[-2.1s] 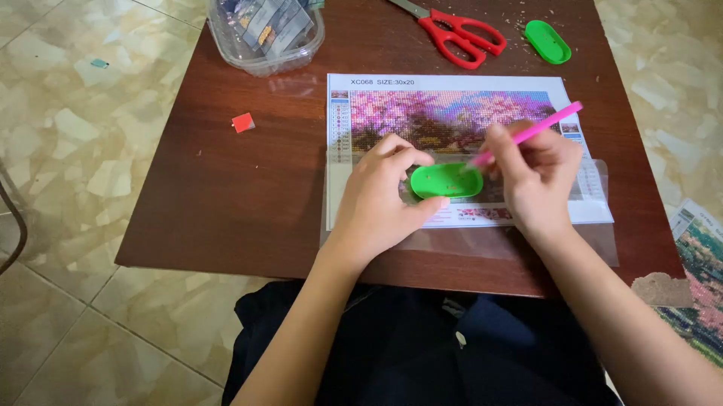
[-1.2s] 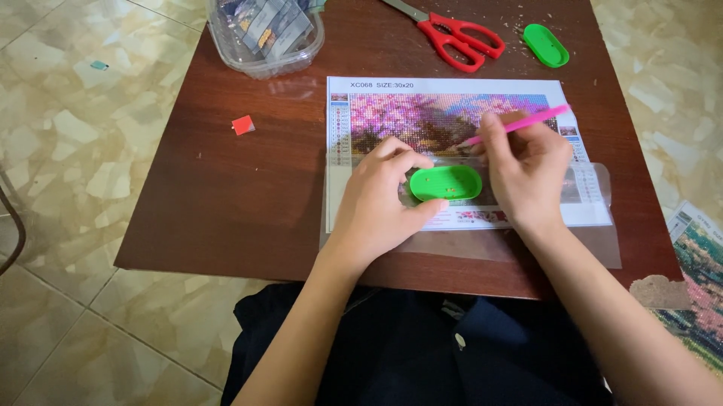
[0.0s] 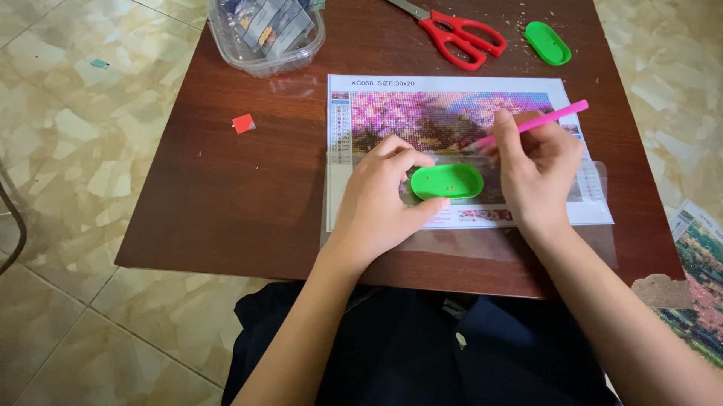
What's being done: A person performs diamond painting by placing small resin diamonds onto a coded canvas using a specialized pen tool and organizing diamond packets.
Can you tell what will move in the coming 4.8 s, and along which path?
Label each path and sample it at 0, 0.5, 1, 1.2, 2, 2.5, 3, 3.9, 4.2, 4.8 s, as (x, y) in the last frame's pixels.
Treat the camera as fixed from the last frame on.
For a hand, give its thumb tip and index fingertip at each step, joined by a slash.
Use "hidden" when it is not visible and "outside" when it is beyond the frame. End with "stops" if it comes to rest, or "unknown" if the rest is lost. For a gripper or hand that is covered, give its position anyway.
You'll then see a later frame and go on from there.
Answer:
pink diamond painting pen: (525, 126) (513, 125) (519, 125) (522, 141) (519, 160) (503, 166) (501, 169) (523, 120) (515, 120) (505, 116)
right hand: (503, 114)/(489, 140) (495, 114)/(484, 134) (499, 113)/(484, 133) (492, 130)/(481, 156) (488, 151)/(483, 171) (471, 167)/(468, 175) (469, 169)/(467, 174) (499, 111)/(492, 134) (489, 111)/(485, 134) (478, 115)/(475, 125)

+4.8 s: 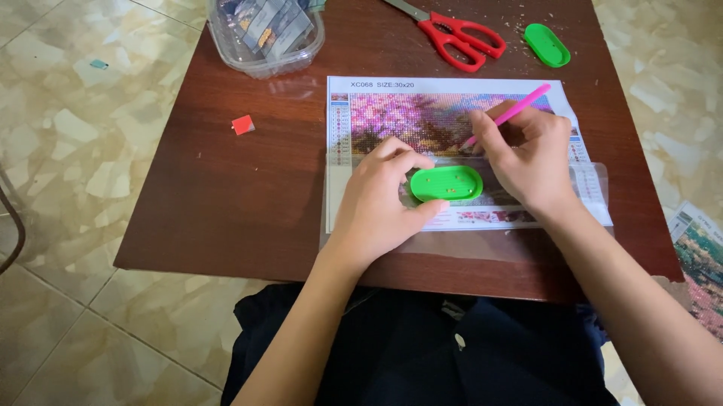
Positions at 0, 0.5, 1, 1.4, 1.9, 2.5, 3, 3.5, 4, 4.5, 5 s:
pink diamond painting pen: (505, 117) (513, 162) (526, 144) (510, 120) (504, 125) (543, 116) (546, 118) (540, 128) (516, 187) (487, 182) (498, 179)
right hand: (477, 117)/(475, 127) (482, 158)/(480, 174) (497, 136)/(489, 154) (484, 112)/(480, 135) (479, 120)/(475, 129) (521, 102)/(505, 125) (524, 102)/(507, 127) (506, 112)/(497, 111) (492, 172)/(482, 161) (462, 171)/(449, 161) (470, 166)/(466, 164)

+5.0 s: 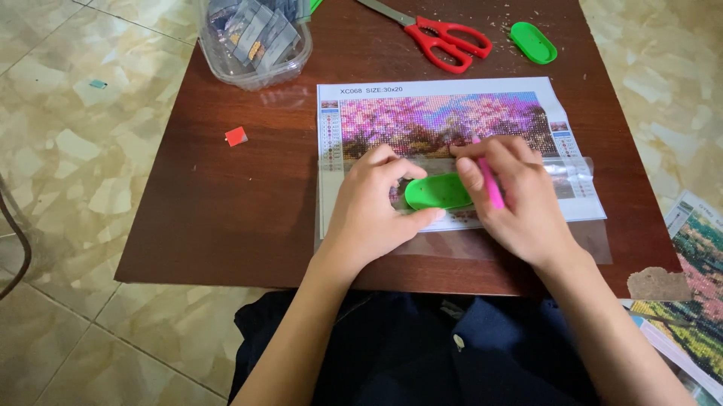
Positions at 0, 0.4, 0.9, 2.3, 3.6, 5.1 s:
pink diamond painting pen: (487, 175) (639, 155) (610, 153) (560, 166) (562, 165) (593, 139)
green oval tray: (441, 192) (440, 192) (441, 192) (396, 185) (468, 178) (471, 182)
diamond painting canvas with clear cover film: (448, 153) (448, 153) (449, 155) (405, 151) stops
left hand: (432, 218)/(421, 180) (434, 215)/(421, 190) (436, 216)/(425, 186) (384, 210)/(382, 173) (462, 199)/(451, 167) (462, 201)/(458, 168)
right hand: (458, 164)/(456, 162) (618, 124)/(608, 132) (578, 152)/(584, 147) (515, 182)/(534, 155) (539, 155)/(530, 135) (574, 125)/(564, 139)

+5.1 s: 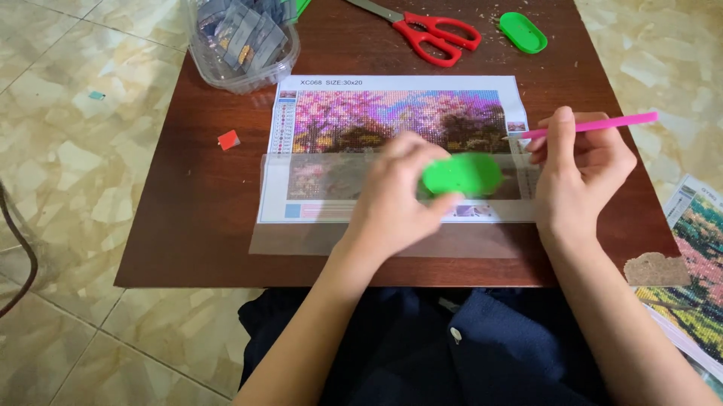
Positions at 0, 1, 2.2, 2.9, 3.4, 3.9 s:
pink diamond painting pen: (582, 126) (509, 153) (525, 115) (533, 114) (522, 154) (490, 159)
left hand: (455, 194)/(449, 161) (452, 202)/(442, 169) stops
right hand: (563, 113)/(554, 128) (477, 145)/(473, 160) (500, 109)/(498, 126) (506, 110)/(502, 123) (493, 155)/(486, 164) (459, 153)/(457, 169)

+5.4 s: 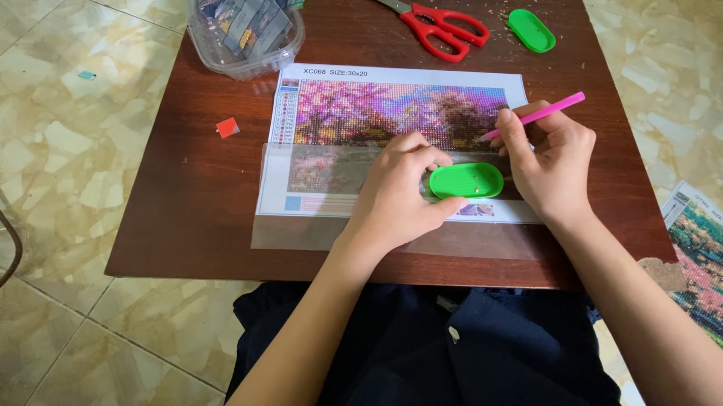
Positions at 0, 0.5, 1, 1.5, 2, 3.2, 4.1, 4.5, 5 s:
pink diamond painting pen: (531, 117) (577, 134) (575, 143) (528, 163) (569, 136) (536, 115) (549, 117) (526, 149) (553, 124)
green oval tray: (467, 180) (465, 181) (509, 149) (473, 170) (468, 171) stops
left hand: (459, 199)/(447, 174) (460, 198)/(448, 172) (460, 205)/(450, 148) (469, 202)/(450, 145) (459, 192)/(448, 158) stops
right hand: (503, 114)/(502, 128) (530, 130)/(519, 136) (526, 183)/(540, 140) (490, 203)/(498, 161) (533, 131)/(518, 123) (508, 113)/(506, 121) (518, 115)/(515, 126) (499, 145)/(494, 157) (523, 121)/(519, 132)

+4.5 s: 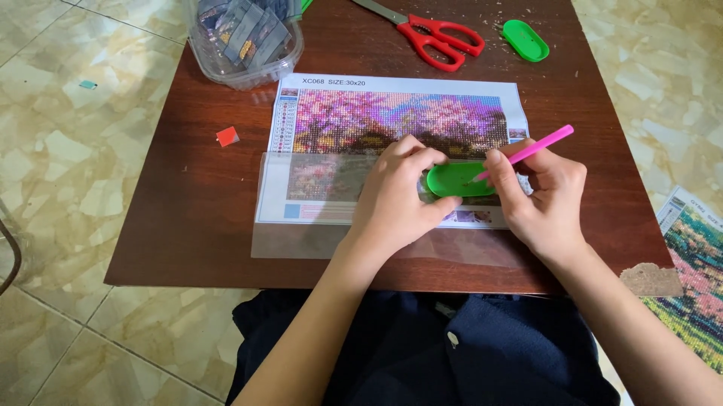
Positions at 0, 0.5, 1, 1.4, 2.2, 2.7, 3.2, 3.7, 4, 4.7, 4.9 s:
pink diamond painting pen: (521, 156) (547, 131) (528, 123) (546, 124) (512, 163) (533, 120) (527, 122) (555, 145) (549, 167) (550, 123) (533, 120)
right hand: (495, 152)/(490, 163) (517, 129)/(514, 139) (500, 121)/(501, 131) (518, 120)/(514, 132) (484, 157)/(481, 167) (507, 118)/(504, 130) (501, 121)/(498, 134) (524, 144)/(518, 160) (517, 164)/(513, 177) (521, 120)/(517, 131) (503, 120)/(504, 129)

